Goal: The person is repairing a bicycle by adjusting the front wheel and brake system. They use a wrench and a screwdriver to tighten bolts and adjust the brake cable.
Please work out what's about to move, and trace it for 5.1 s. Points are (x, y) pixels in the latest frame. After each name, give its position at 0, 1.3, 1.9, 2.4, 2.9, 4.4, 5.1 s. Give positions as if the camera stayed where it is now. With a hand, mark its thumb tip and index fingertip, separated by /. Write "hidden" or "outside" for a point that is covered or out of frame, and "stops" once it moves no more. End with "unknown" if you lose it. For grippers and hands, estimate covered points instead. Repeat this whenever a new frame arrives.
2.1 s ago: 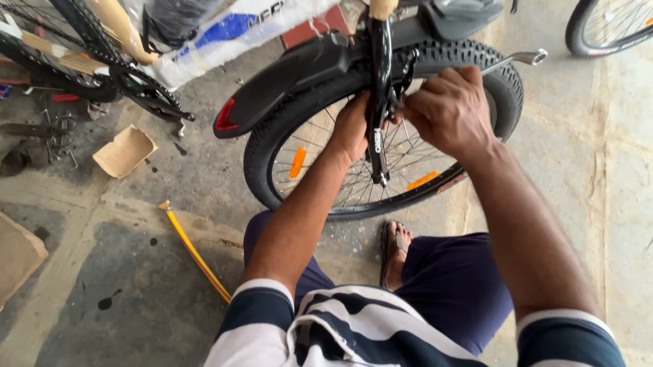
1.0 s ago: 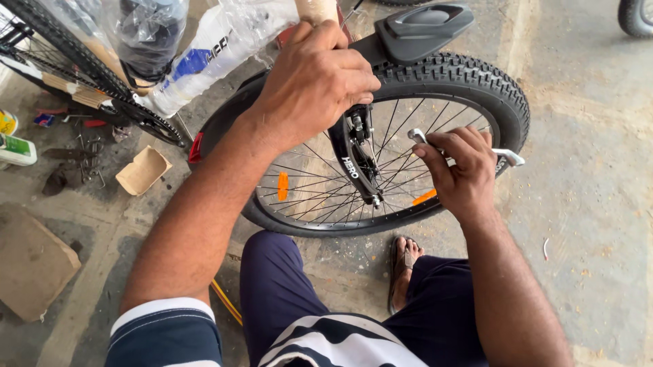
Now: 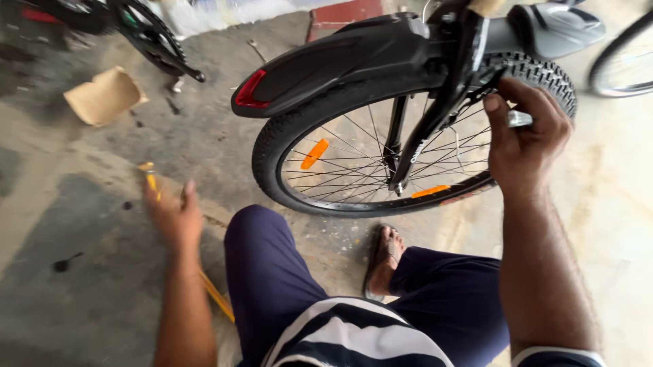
silver offset ring wrench: (518, 119) (574, 156) (569, 150) (512, 168) (544, 101) hidden (517, 115)
bicycle front wheel with fork and mudguard: (408, 138) (400, 138) (398, 140) (416, 139) (416, 139) (416, 139) (426, 134)
right hand: (489, 95)/(502, 90) (555, 128)/(555, 133) (547, 123)/(546, 127) (510, 180)/(515, 178) (455, 126)/(456, 128) (455, 126)/(481, 126) (461, 126)/(498, 124)

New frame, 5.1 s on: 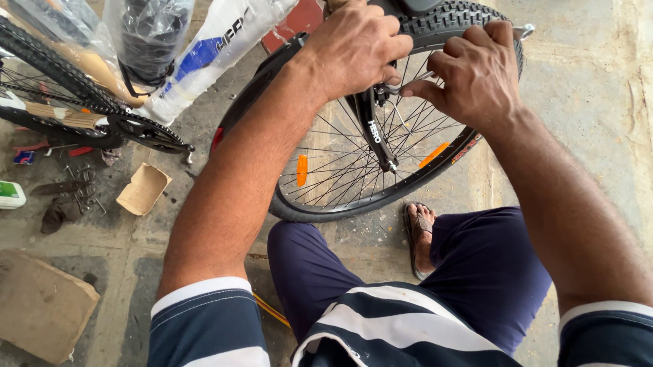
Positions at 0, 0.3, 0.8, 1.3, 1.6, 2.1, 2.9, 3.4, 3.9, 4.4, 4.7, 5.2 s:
silver offset ring wrench: (454, 63) (456, 70) (455, 74) (447, 82) (444, 86) (444, 84) (443, 85) (415, 92) (436, 74) (342, 147) (341, 146) (333, 137)
bicycle front wheel with fork and mudguard: (388, 114) (388, 114) (390, 116) (390, 117) (391, 120) (388, 122) (387, 125) (391, 116) (397, 112) (401, 110) stops
left hand: (395, 83)/(389, 53) (402, 81)/(393, 56) (397, 84)/(389, 60) (399, 83)/(389, 58) (402, 77)/(394, 53) (401, 81)/(390, 55) (397, 81)/(390, 50) (403, 52)/(387, 35) (390, 62)/(378, 44) (389, 72)/(382, 54) (401, 79)/(395, 63) (404, 79)/(396, 68)
right hand: (406, 95)/(445, 78) (405, 99)/(447, 89) (408, 105)/(447, 93) (401, 103)/(432, 94) (401, 102)/(430, 97) (398, 101)/(427, 96) (391, 101)/(425, 101) (413, 100)/(438, 112) (436, 93)/(426, 97) (358, 140)/(345, 141) (367, 130)/(346, 136) (363, 120)/(338, 129)

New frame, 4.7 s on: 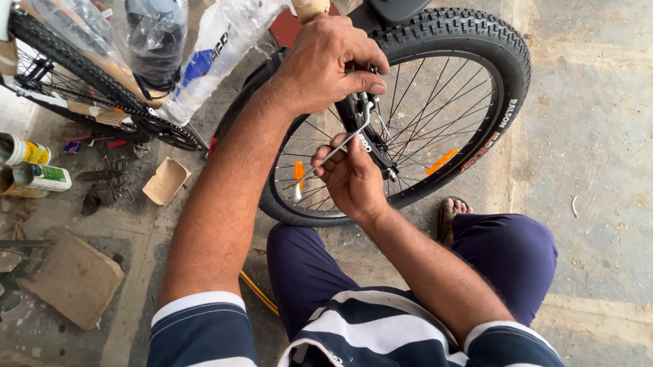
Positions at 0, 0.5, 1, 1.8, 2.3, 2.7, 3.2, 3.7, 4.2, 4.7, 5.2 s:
silver offset ring wrench: (333, 152) (324, 143) (331, 146) (358, 172) (391, 111) (400, 103) (443, 86) (455, 72) (444, 60) (442, 54) (438, 50)
left hand: (387, 88)/(382, 71) (391, 88)/(383, 77) (391, 78)/(380, 72) (349, 64)/(340, 47) (333, 98)/(349, 96) (337, 101)/(350, 98) (340, 82)/(370, 79) (344, 85)/(380, 88) (343, 88)/(373, 90) stops
right hand: (359, 137)/(337, 142) (355, 127)/(328, 135) (360, 126)/(337, 139) (355, 190)/(351, 189) (397, 127)/(403, 119) (405, 115)/(404, 109) (383, 110)/(397, 108) (392, 107)/(411, 97) (379, 114)/(424, 92) (376, 105)/(422, 90) (379, 101)/(420, 85)

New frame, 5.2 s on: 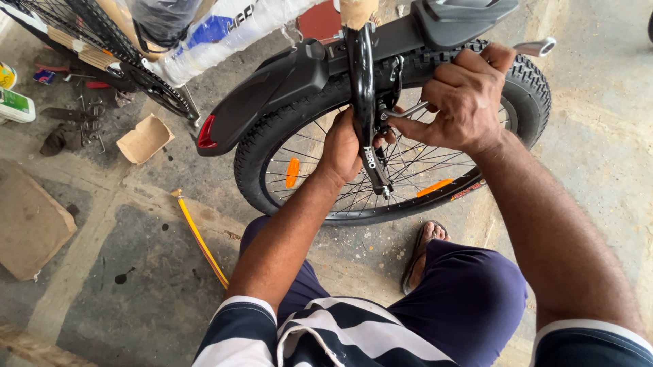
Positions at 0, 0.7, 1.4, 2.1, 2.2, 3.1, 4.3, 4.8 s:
silver offset ring wrench: (467, 82) (523, 28) (516, 179) (507, 190) (507, 193) (507, 190) (538, 145) (451, 149)
bicycle front wheel with fork and mudguard: (391, 135) (381, 132) (413, 169) (403, 160) (402, 159) (406, 161) (397, 153) (397, 144)
left hand: (361, 99)/(390, 107) (385, 105)/(379, 76) (344, 111)/(348, 86) (339, 107)/(340, 85) (337, 116)/(336, 94) (335, 107)/(336, 82) (307, 111)/(325, 112) (342, 94)/(369, 102)
right hand: (394, 118)/(440, 112) (517, 33)/(505, 59) (517, 147)/(517, 147) (504, 160)/(507, 150) (503, 163)/(507, 151) (504, 162)/(508, 148) (547, 120)/(546, 121) (407, 147)/(419, 142)

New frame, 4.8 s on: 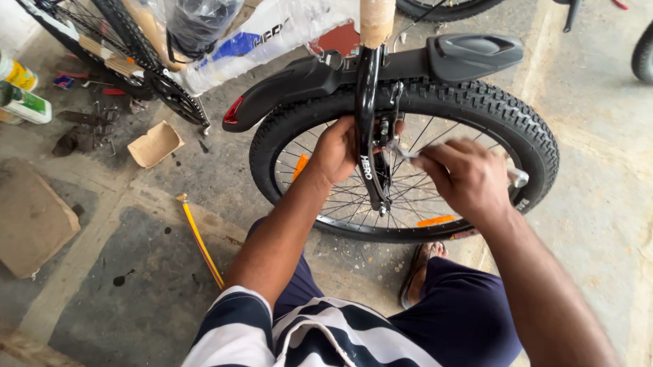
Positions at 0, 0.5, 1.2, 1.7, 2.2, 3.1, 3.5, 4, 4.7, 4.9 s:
silver offset ring wrench: (454, 163) (459, 154) (476, 134) (352, 212) (338, 165) (464, 150) (471, 143) (471, 129) stops
left hand: (353, 110)/(379, 118) (371, 115)/(391, 122) (376, 112)/(394, 126) (391, 123)/(387, 102) (399, 121)/(406, 99) (361, 119)/(382, 125) (371, 107)/(396, 114) (370, 109)/(389, 120) (363, 113)/(386, 121) (365, 110)/(389, 118)
right hand: (414, 159)/(424, 155) (411, 152)/(429, 155) (402, 144)/(433, 143) (363, 200)/(349, 199) (364, 158)/(352, 152) (416, 146)/(420, 149) (403, 144)/(418, 139) (392, 134)/(415, 144) stops

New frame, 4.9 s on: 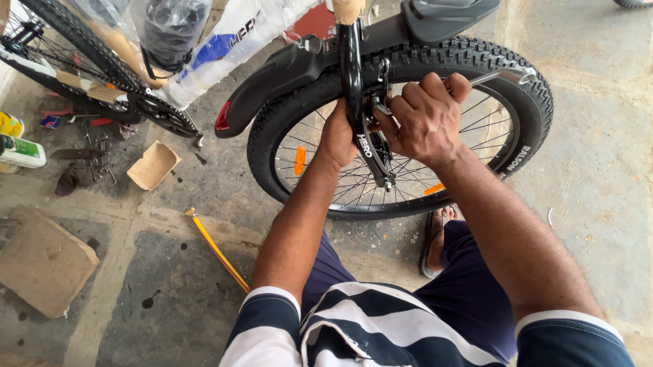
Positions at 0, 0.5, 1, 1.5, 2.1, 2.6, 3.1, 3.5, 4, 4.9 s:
silver offset ring wrench: (456, 89) (454, 80) (457, 92) (545, 62) (549, 192) (442, 127) (392, 149) (354, 166) (338, 173) (415, 146)
bicycle front wheel with fork and mudguard: (398, 128) (398, 129) (398, 128) (397, 130) (414, 172) (405, 192) (400, 196) (329, 206) (308, 179) (326, 196)
left hand: (348, 91)/(373, 94) (349, 94)/(370, 98) (347, 96)/(369, 99) (346, 99)/(373, 101) (326, 125)/(344, 122) (369, 222)/(321, 197) (507, 264)/(428, 210) (313, 322)/(254, 290) (260, 270)/(234, 252) (385, 174)/(330, 138)
right hand: (378, 108)/(399, 117) (380, 105)/(404, 115) (376, 121)/(404, 122) (542, 59)/(532, 66) (550, 191)/(552, 188) (436, 136)/(425, 131) (369, 158)/(362, 144) (341, 182)/(339, 158) (324, 191)/(338, 178) (382, 162)/(377, 156)

